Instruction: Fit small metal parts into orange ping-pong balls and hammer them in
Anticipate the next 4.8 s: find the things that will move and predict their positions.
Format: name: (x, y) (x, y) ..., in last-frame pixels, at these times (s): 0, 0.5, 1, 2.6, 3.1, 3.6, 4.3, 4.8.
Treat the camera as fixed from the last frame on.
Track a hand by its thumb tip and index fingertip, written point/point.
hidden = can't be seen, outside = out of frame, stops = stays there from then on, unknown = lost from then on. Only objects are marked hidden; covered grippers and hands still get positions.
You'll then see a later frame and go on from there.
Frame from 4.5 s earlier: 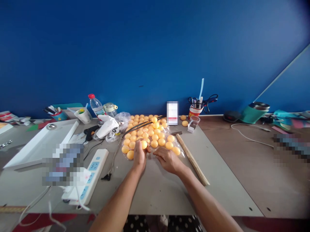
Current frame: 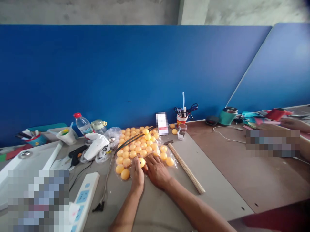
right hand: (146, 168)/(144, 162) (153, 166)/(150, 169) (153, 166)/(152, 171) (152, 165)/(151, 165) (153, 161)/(154, 163) stops

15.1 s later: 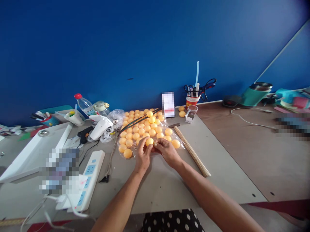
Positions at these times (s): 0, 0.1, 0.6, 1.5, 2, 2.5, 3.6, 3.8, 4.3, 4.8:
wooden-handled hammer: (190, 150) (190, 150) (190, 150) (190, 150) (190, 150) (189, 148) (170, 149) (171, 147) (167, 149) (167, 148)
left hand: (151, 144)/(149, 138) (151, 144)/(149, 138) (151, 144)/(149, 138) (148, 140)/(148, 136) (149, 141)/(147, 134) (148, 141)/(144, 133) (149, 140)/(145, 136) stops
right hand: (153, 144)/(156, 145) (153, 144)/(156, 145) (153, 144)/(156, 145) (157, 140)/(159, 140) (167, 133)/(167, 134) (181, 136)/(181, 133) (162, 143)/(166, 149) stops

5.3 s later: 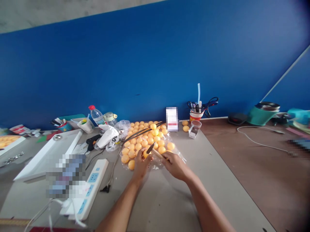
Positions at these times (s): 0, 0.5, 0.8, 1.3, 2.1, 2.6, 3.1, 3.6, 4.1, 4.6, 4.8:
wooden-handled hammer: (170, 163) (169, 160) (168, 160) (167, 162) (166, 163) (168, 163) (168, 162) (167, 164) (172, 158) (195, 162) (196, 163)
right hand: (162, 158)/(166, 164) (162, 158)/(166, 164) (161, 159)/(165, 165) (161, 160)/(165, 166) (161, 160)/(165, 166) (162, 159)/(165, 164) (162, 159)/(165, 165) (162, 160)/(165, 165) (166, 153)/(165, 154) (184, 148)/(183, 147) (185, 150)/(184, 149)

